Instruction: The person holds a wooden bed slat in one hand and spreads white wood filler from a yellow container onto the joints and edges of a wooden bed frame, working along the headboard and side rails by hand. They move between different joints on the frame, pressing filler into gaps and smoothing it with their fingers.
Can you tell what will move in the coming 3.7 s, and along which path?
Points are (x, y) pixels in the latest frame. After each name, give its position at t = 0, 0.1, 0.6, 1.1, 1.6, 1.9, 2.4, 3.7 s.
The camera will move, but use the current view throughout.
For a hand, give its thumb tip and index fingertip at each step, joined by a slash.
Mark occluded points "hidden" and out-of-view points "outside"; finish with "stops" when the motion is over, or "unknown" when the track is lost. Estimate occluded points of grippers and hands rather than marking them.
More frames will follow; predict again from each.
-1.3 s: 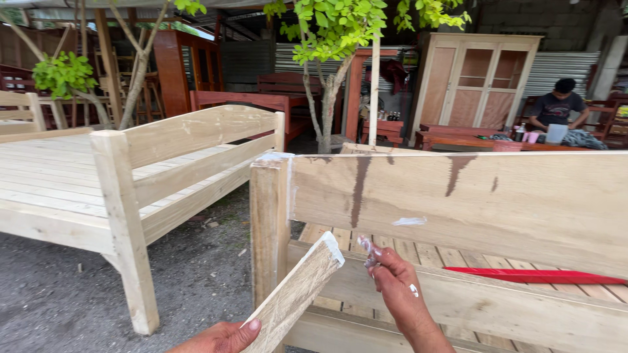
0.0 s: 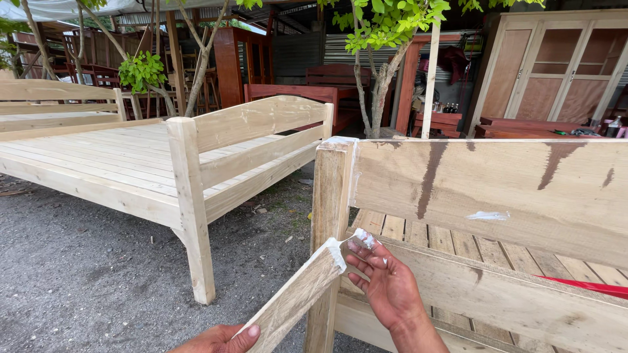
wooden slat tipped with white filler: (291, 299) (289, 299) (281, 299) (281, 299) (282, 299) (278, 300) (275, 302) (280, 304)
left hand: (254, 321)/(265, 333) (249, 322)/(260, 334) (236, 324)/(249, 334) (239, 324)/(248, 335) (242, 323)/(252, 337) (238, 324)/(247, 337) stops
right hand: (373, 259)/(361, 236) (370, 253)/(359, 230) (361, 256)/(357, 225) (357, 257)/(354, 222) (360, 266)/(352, 229) (362, 270)/(353, 242) (358, 268)/(351, 229) (352, 289)/(349, 246)

